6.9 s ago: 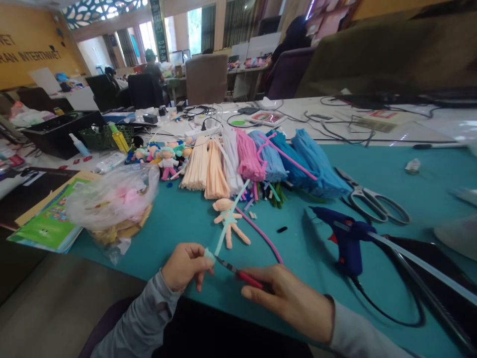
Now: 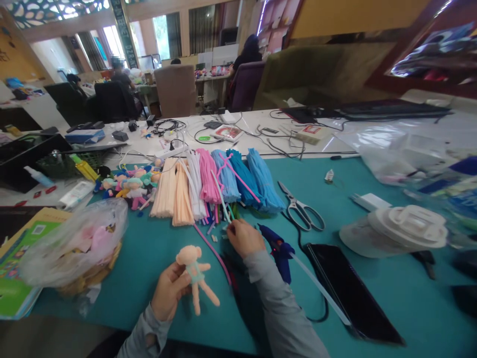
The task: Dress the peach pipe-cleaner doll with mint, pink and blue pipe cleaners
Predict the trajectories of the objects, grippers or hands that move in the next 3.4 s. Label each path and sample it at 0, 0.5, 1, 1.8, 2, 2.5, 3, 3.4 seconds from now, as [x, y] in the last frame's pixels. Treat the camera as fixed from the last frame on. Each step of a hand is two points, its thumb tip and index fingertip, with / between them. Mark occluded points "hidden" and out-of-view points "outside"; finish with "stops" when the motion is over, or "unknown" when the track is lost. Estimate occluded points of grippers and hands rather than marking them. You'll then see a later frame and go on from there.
short mint pipe cleaner piece: [226, 230] [222, 251] [214, 272] [209, 273] [206, 273] [212, 278] [212, 274] [220, 276]
peach pipe-cleaner doll: [195, 272] [197, 266] [204, 267] [207, 268] [204, 268] [208, 267] [208, 268] [210, 273]
left hand: [193, 271]/[196, 254] [198, 268]/[196, 249] [207, 273]/[201, 246] [211, 275]/[206, 263] [210, 275]/[206, 259] [208, 276]/[205, 255] [211, 273]/[207, 264] [207, 270]/[209, 255]
right hand: [230, 228]/[228, 231] [225, 252]/[221, 250] [221, 269]/[221, 283] [215, 272]/[216, 289] [214, 272]/[213, 284] [217, 275]/[216, 289] [216, 275]/[218, 294] [226, 271]/[226, 285]

